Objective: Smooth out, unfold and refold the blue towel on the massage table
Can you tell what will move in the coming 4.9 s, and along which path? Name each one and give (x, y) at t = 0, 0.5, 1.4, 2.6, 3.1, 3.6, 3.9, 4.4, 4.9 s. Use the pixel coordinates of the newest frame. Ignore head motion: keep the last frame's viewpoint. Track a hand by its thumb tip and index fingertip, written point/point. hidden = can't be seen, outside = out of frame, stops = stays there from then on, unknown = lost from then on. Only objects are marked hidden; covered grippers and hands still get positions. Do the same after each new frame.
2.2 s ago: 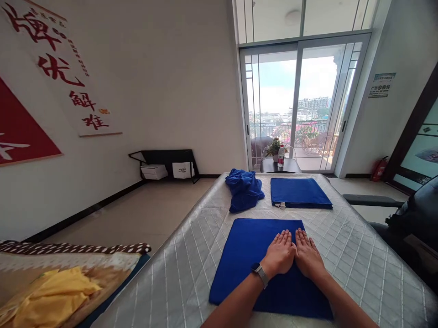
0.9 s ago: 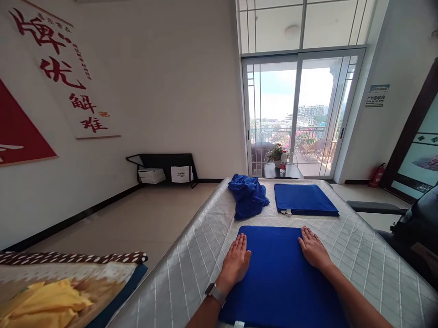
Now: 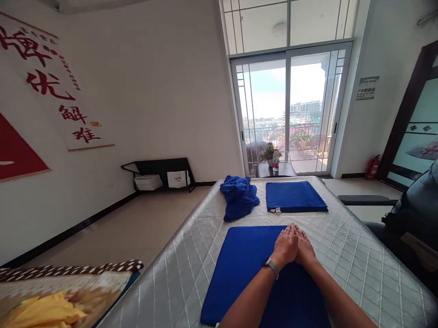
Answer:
left hand: (296, 236)/(295, 226) (271, 239)/(270, 228) (241, 238)/(237, 227) (251, 247)/(252, 232) (253, 250)/(253, 236) (252, 246)/(249, 233) (242, 240)/(237, 230) (301, 235)/(302, 228) (302, 227)/(301, 224)

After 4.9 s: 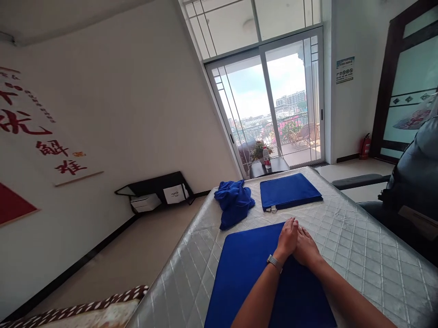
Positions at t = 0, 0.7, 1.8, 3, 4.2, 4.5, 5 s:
left hand: (296, 222)/(297, 218) (247, 226)/(251, 223) (231, 233)/(234, 228) (279, 212)/(284, 207) unknown
right hand: (292, 243)/(287, 228) (287, 238)/(290, 225) (283, 234)/(286, 221) (287, 235)/(287, 222) (285, 234)/(288, 222) stops

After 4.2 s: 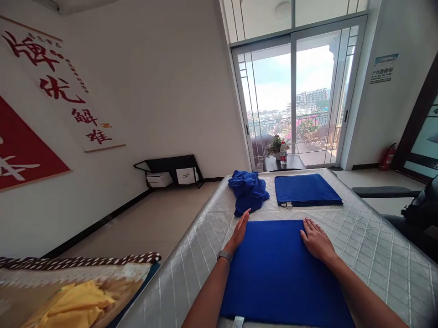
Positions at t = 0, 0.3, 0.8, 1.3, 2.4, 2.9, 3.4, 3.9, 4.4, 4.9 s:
right hand: (301, 232)/(304, 221) (301, 232)/(304, 221) (301, 233)/(303, 221) (301, 241)/(305, 228) (304, 241)/(306, 228) (303, 241)/(305, 228) (303, 250)/(306, 235) (306, 256)/(308, 240) stops

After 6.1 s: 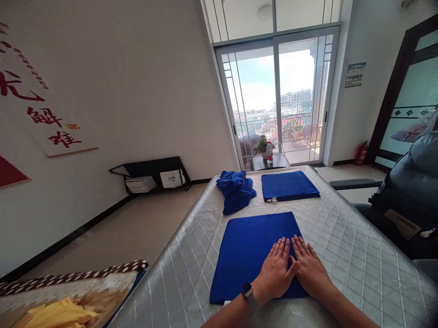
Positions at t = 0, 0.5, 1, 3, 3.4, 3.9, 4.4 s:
left hand: (299, 265)/(291, 242) (239, 268)/(232, 249) (239, 269)/(233, 247) unknown
right hand: (293, 260)/(290, 243) (290, 257)/(291, 240) (293, 289)/(296, 264) (290, 256)/(291, 240) (294, 257)/(291, 242) (291, 255)/(292, 239) (287, 248)/(290, 232)

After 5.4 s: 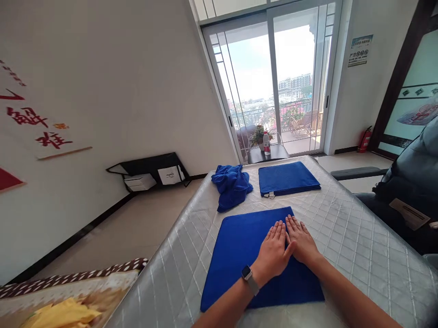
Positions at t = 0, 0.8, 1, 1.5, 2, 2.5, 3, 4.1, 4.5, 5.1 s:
left hand: (291, 245)/(285, 226) (233, 235)/(225, 223) (233, 235)/(224, 224) (233, 235)/(223, 224) (233, 236)/(225, 224) (279, 229)/(275, 215) (269, 219)/(264, 210) (235, 222)/(230, 215) stops

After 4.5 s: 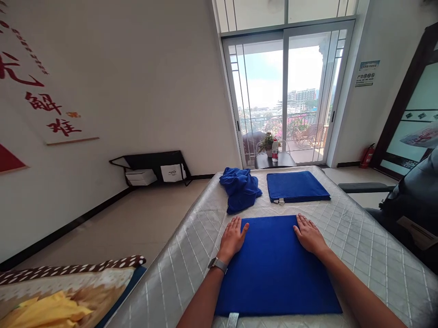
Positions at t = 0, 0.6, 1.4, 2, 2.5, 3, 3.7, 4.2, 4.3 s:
left hand: (248, 226)/(241, 218) (249, 226)/(241, 218) (249, 226)/(241, 218) (281, 225)/(272, 215) (295, 227)/(288, 217) (247, 227)/(240, 218) stops
right hand: (295, 227)/(297, 216) (295, 227)/(297, 215) (293, 228)/(294, 216) (294, 229)/(295, 217) (295, 229)/(294, 217) (293, 228)/(294, 217) (292, 229)/(294, 217) (293, 236)/(296, 223) (293, 238)/(296, 225)

